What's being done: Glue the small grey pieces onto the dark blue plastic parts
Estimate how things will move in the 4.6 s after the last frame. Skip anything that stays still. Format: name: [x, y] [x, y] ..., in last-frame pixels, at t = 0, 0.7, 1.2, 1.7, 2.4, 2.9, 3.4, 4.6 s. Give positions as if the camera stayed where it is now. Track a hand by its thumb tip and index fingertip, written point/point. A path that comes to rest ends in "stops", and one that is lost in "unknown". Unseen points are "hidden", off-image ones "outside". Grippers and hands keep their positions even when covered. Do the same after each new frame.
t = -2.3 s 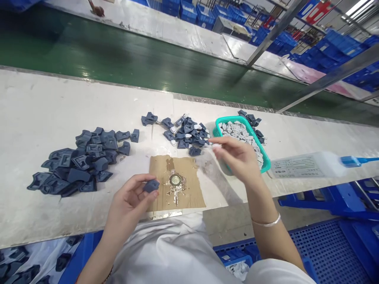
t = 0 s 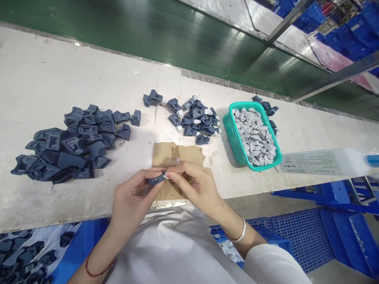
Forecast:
dark blue plastic part: [156, 179] [153, 181] [154, 190] hidden hidden hidden hidden hidden
dark blue plastic part: hidden hidden hidden hidden hidden hidden [106, 173] [165, 174]
small grey piece: hidden hidden hidden hidden hidden hidden [245, 123] [182, 169]
left hand: [164, 182]/[161, 180] [161, 183]/[159, 178] [164, 196]/[163, 190] [140, 179]/[143, 161] [56, 180]/[58, 162] unknown
right hand: [168, 175]/[167, 179] [165, 178]/[166, 187] [170, 191]/[165, 192] unknown

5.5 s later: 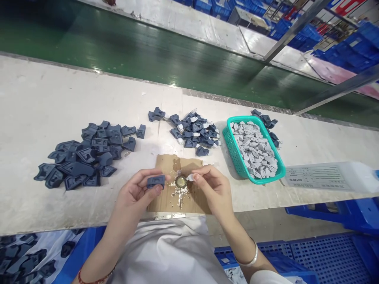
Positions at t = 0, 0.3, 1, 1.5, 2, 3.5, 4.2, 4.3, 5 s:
dark blue plastic part: [156, 181] [157, 186] [163, 195] [163, 195] [203, 146] hidden hidden hidden hidden
small grey piece: [191, 177] [188, 176] [168, 189] [168, 191] [204, 137] hidden hidden hidden hidden
dark blue plastic part: hidden hidden hidden hidden [114, 136] [162, 185] stops
small grey piece: hidden hidden hidden hidden hidden [190, 172] [176, 181] [180, 177] [173, 182]
left hand: [162, 183]/[161, 175] [165, 189]/[169, 182] [167, 198]/[169, 207] [170, 198]/[182, 193] [126, 144]/[121, 128] [165, 189]/[168, 181] [167, 189]/[172, 186] [167, 189]/[172, 187] [168, 190]/[173, 184]
right hand: [193, 174]/[192, 176] [192, 172]/[191, 174] [173, 188]/[170, 188] [168, 189]/[168, 195] [203, 136]/[202, 139] [192, 167]/[192, 173] [177, 178]/[180, 186] [182, 173]/[184, 181] [173, 176]/[176, 185]

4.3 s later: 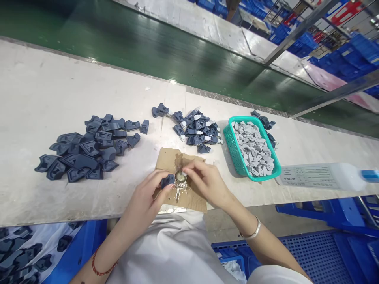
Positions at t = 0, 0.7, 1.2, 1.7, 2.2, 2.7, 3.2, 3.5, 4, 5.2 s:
dark blue plastic part: [168, 181] [168, 181] [165, 180] [171, 141] [175, 142] stops
small grey piece: [184, 173] [177, 177] [170, 177] [179, 139] [184, 144] stops
dark blue plastic part: hidden hidden hidden [133, 138] [140, 150] [153, 174] [163, 179] [165, 178] stops
small grey piece: hidden hidden hidden hidden hidden [238, 132] [226, 155] [195, 169] [178, 175] [177, 177]
left hand: [170, 184]/[175, 182] [171, 184]/[177, 179] [171, 183]/[177, 175] [138, 145]/[137, 133] [144, 156]/[144, 143] [156, 179]/[156, 168] [165, 182]/[165, 175] [168, 183]/[168, 175] [170, 184]/[173, 179] [170, 185]/[173, 180]
right hand: [185, 168]/[186, 176] [178, 171]/[180, 180] [171, 173]/[172, 181] [180, 138]/[177, 139] [245, 138]/[237, 133] [243, 138]/[237, 134] [228, 157]/[222, 150] [193, 172]/[189, 168] [182, 178]/[174, 175] [178, 178]/[173, 176]

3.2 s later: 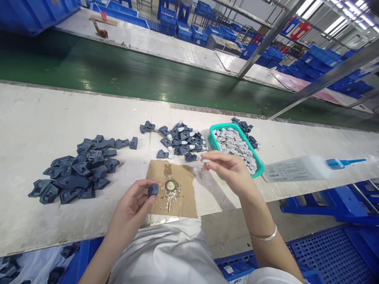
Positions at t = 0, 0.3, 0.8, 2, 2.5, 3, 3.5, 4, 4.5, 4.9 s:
dark blue plastic part: [153, 190] [155, 189] [157, 190] [157, 191] [153, 192] [175, 146] hidden hidden hidden hidden
small grey piece: [205, 161] [182, 177] [167, 185] [165, 186] [160, 189] hidden hidden hidden hidden hidden
dark blue plastic part: [133, 143] [133, 143] [133, 143] [133, 143] [133, 143] [132, 143] [137, 143] [147, 184] [144, 191] [151, 192]
small grey piece: hidden hidden hidden hidden hidden hidden [219, 134] [218, 137] [170, 183] [171, 181]
left hand: [154, 193]/[155, 186] [157, 193]/[157, 186] [160, 195]/[163, 189] [160, 195]/[163, 190] [158, 195]/[161, 189] [136, 145]/[132, 136] [142, 146]/[141, 141] [148, 182]/[148, 179] [151, 194]/[152, 185] [153, 195]/[157, 197]
right hand: [206, 162]/[201, 157] [180, 180]/[176, 177] [170, 187]/[163, 186] [165, 188]/[161, 186] [161, 190]/[155, 191] [166, 145]/[164, 145] [220, 138]/[217, 136] [218, 138]/[217, 138] [174, 185]/[168, 185] [172, 184]/[167, 181]

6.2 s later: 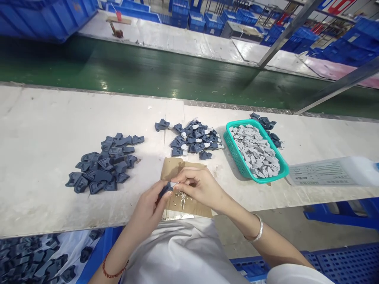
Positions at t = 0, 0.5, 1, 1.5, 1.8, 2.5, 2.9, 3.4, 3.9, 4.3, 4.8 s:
dark blue plastic part: [165, 189] [165, 159] stops
small grey piece: [173, 185] [173, 156] [175, 158] stops
dark blue plastic part: hidden hidden [124, 170] [148, 191] [157, 188] [164, 186] [167, 185] [170, 184] [171, 189] [169, 190] [166, 192]
small grey piece: hidden hidden hidden [232, 134] [239, 137] [207, 168] [188, 180] [183, 181] [180, 186] [177, 187] [173, 189]
left hand: [171, 192]/[175, 186] [130, 170]/[127, 160] [127, 174]/[126, 170] [147, 182]/[145, 181] [157, 184]/[157, 180] [172, 187]/[169, 181] [171, 189]/[171, 182] [171, 190]/[175, 179] [175, 192]/[172, 191] [175, 192]/[175, 191] [170, 193]/[171, 188]
right hand: [171, 184]/[169, 185] [171, 159]/[171, 159] [234, 131]/[230, 127] [232, 134]/[230, 135] [238, 136]/[236, 131] [206, 167]/[205, 165] [187, 181]/[193, 186] [184, 179]/[192, 186] [178, 178]/[188, 188] [175, 181]/[184, 192] [171, 183]/[182, 195]

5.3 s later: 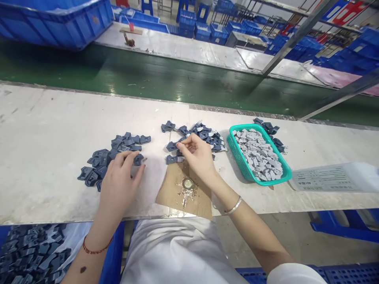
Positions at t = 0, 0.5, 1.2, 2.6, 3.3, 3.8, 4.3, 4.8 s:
dark blue plastic part: [139, 159] [142, 161] [161, 181] [169, 186] [172, 185] [172, 187] [171, 190] [174, 185]
small grey piece: hidden [240, 138] [242, 140] [192, 179] [181, 179] [178, 183] [180, 187] [183, 181]
left hand: [145, 165]/[141, 153] [145, 163]/[145, 158] [169, 182]/[163, 177] [172, 189]/[165, 188] [172, 192]/[176, 176] [170, 193]/[177, 178] [177, 194]/[178, 190] [180, 188]/[180, 186]
right hand: [177, 146]/[182, 151] [239, 141]/[234, 136] [248, 137]/[243, 137] [190, 173]/[196, 183] [180, 168]/[187, 182] [176, 173]/[182, 187] [179, 178]/[187, 189] [181, 172]/[190, 183]

